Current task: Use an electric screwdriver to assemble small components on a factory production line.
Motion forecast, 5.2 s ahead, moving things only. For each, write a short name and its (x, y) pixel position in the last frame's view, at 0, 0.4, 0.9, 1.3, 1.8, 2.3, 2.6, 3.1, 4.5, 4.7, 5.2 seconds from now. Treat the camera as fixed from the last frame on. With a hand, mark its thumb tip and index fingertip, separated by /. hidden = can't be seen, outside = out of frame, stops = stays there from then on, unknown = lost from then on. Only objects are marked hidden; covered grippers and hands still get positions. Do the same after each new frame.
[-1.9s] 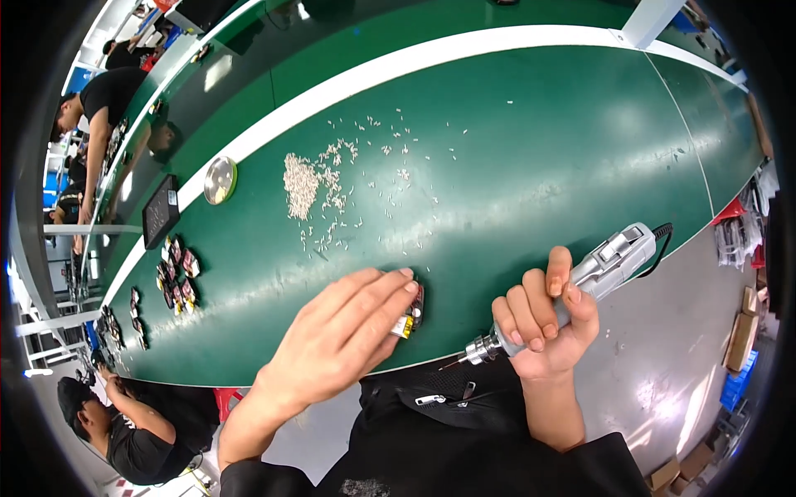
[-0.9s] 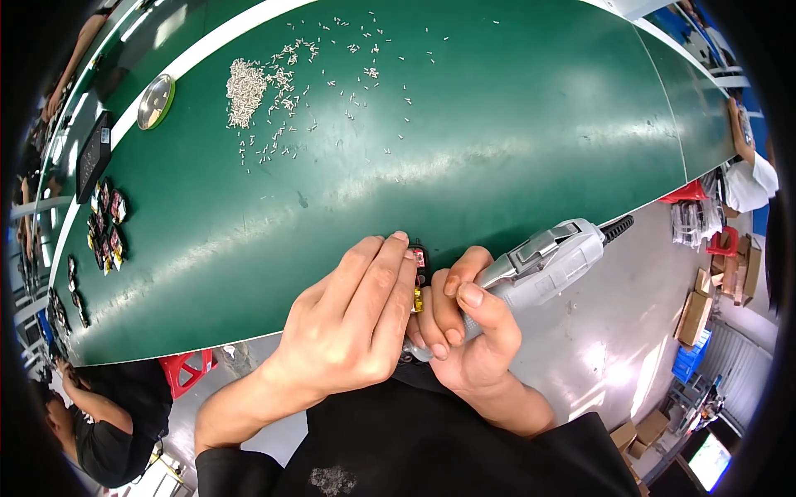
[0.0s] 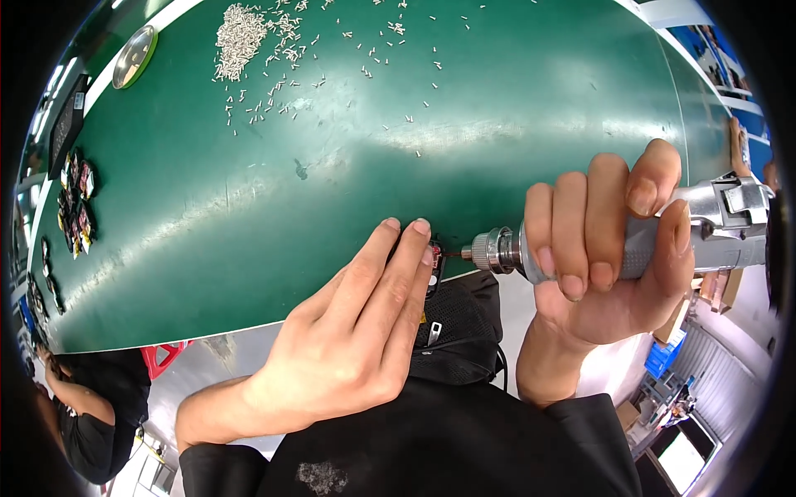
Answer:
silver electric screwdriver: (628, 242) (629, 235) (664, 283) (675, 243) (594, 203) (608, 197) (606, 202) (604, 211) (653, 350) (643, 319) (610, 207)
small black and pink component: (432, 266) (437, 264) (440, 259) (113, 296) hidden hidden hidden hidden hidden hidden hidden
left hand: (385, 306)/(405, 257) (394, 308)/(407, 259) (394, 305)/(412, 258) (134, 320)/(101, 295) (188, 137)/(176, 107) (207, 101)/(211, 85) (208, 96)/(213, 80) (169, 124)/(166, 129) (436, 351)/(437, 363) (440, 335)/(441, 347) (228, 75)/(235, 136)
right hand: (693, 218)/(648, 214) (674, 240)/(627, 230) (568, 369)/(573, 311) (678, 293)/(659, 268) (600, 189)/(584, 195) (607, 195)/(588, 202) (606, 197)/(588, 204) (604, 199)/(592, 206) (716, 359)/(709, 337) (709, 325)/(699, 307) (619, 187)/(606, 190)

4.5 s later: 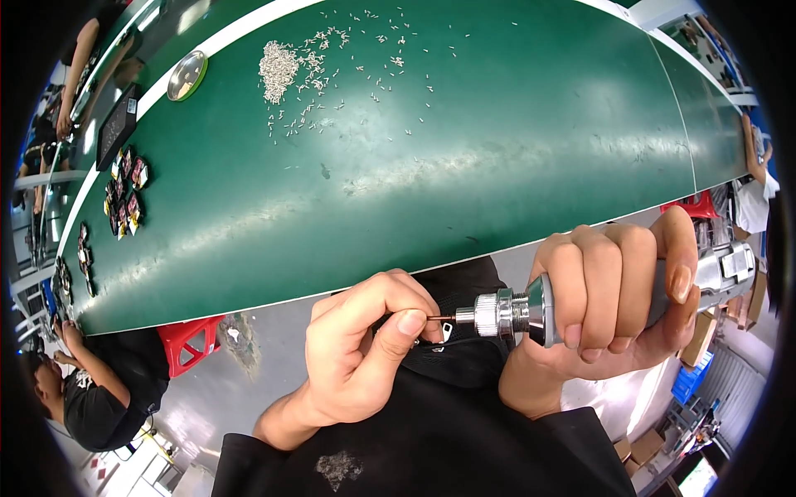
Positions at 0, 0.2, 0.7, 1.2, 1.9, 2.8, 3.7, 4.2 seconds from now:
silver electric screwdriver: (616, 294) (603, 268) (577, 187) (570, 178) (576, 203) (513, 260) (599, 222) (566, 169)
small black and pink component: outside outside outside outside (401, 169) (434, 223) (434, 234) (437, 233)
left hand: (420, 306)/(424, 323) (428, 298)/(430, 312) (274, 97)/(277, 140) outside (356, 220)/(397, 176) (397, 249)/(417, 207) (400, 272)/(416, 229) (400, 268)/(418, 227)
right hand: (692, 298)/(678, 277) (678, 268)/(662, 251) (584, 169)/(571, 173) (547, 174)/(542, 172) (563, 205)/(550, 210) (456, 270)/(452, 271) (670, 207)/(625, 208) (617, 132)/(568, 147)

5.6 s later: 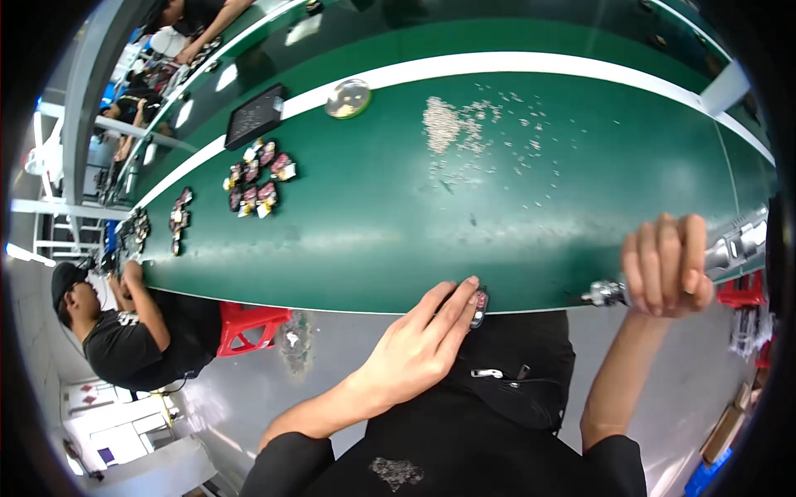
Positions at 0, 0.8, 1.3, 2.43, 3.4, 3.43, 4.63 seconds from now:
silver electric screwdriver: (684, 263) (641, 265) (644, 265) (654, 301) (661, 305) (662, 304) (673, 266)
small black and pink component: hidden (656, 36) (656, 36) hidden hidden hidden (644, 18)
left hand: (445, 321)/(464, 291) (413, 161)/(416, 139) (421, 143)/(422, 136) (525, 313)/(528, 331) (541, 317)/(541, 328) (542, 316)/(542, 328) (595, 34)/(588, 15)
right hand: (695, 290)/(689, 278) (661, 246)/(653, 249) (660, 248)/(652, 251) (695, 288)/(685, 279) (697, 295)/(689, 286) (698, 293)/(690, 285) (660, 256)/(653, 254)

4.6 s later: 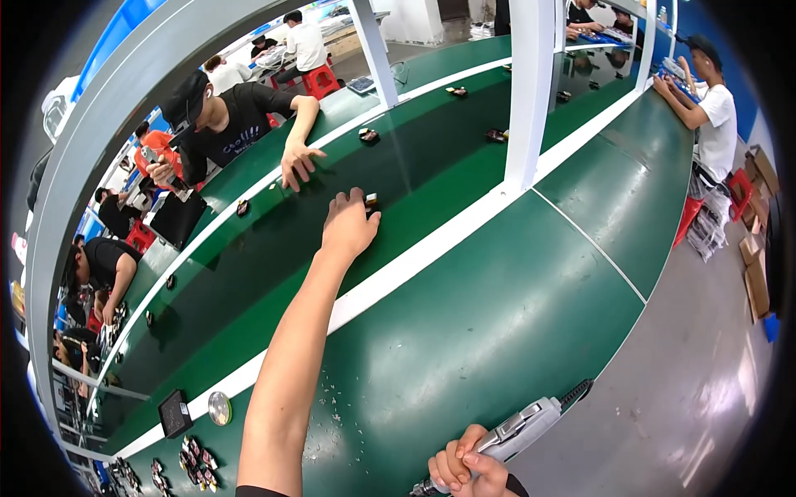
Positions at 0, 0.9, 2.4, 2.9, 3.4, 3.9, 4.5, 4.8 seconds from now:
silver electric screwdriver: (495, 445) (478, 455) outside outside outside outside (420, 489) (435, 470)
small black and pink component: (369, 201) outside outside outside outside outside hidden hidden
left hand: (372, 213)/(359, 194) outside/(349, 496) outside outside outside outside (195, 484)/(172, 471) (270, 460)/(257, 448)
right hand: (470, 452)/(463, 452) (486, 436)/(476, 437) outside outside outside outside outside (439, 462)/(433, 468)

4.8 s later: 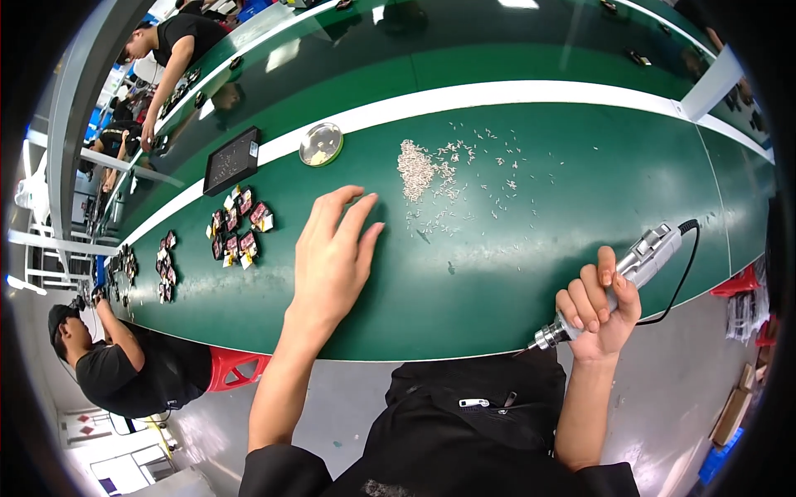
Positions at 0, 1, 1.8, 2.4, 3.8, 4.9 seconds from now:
silver electric screwdriver: (612, 286) (625, 287) (630, 330) (635, 352) (664, 290) (666, 291)
small black and pink component: (639, 58) (639, 58) (639, 58) (639, 58) (639, 58) (584, 33)
left hand: (369, 228)/(366, 202) (476, 256)/(472, 261) (492, 346)/(494, 340) (506, 361)/(519, 370) (509, 198)/(501, 209) (551, 48)/(546, 25)
right hand: (621, 276)/(611, 282) (622, 281)/(610, 290) (670, 302)/(662, 310) (689, 338)/(674, 336) (674, 277)/(666, 279) (663, 290)/(655, 292)

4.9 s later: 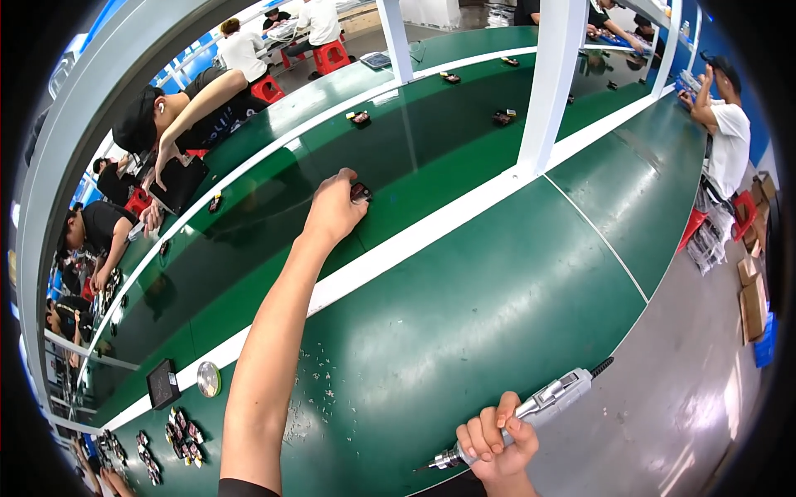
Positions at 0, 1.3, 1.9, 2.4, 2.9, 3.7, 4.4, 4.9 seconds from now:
silver electric screwdriver: (520, 416) outside (416, 495) outside (373, 486) outside (445, 467) (448, 462)
small black and pink component: (359, 193) (334, 491) (348, 490) (354, 491) (358, 487) (355, 494) hidden hidden
left hand: (362, 200)/(353, 174) (352, 477)/(352, 470) outside/(361, 481) outside/(362, 482) outside/(361, 482) outside/(369, 484) (198, 450)/(176, 436) (279, 440)/(275, 437)
right hand: (514, 419)/(504, 424) outside outside outside (376, 482)/(372, 480) outside (444, 467)/(445, 464) (457, 460)/(450, 463)

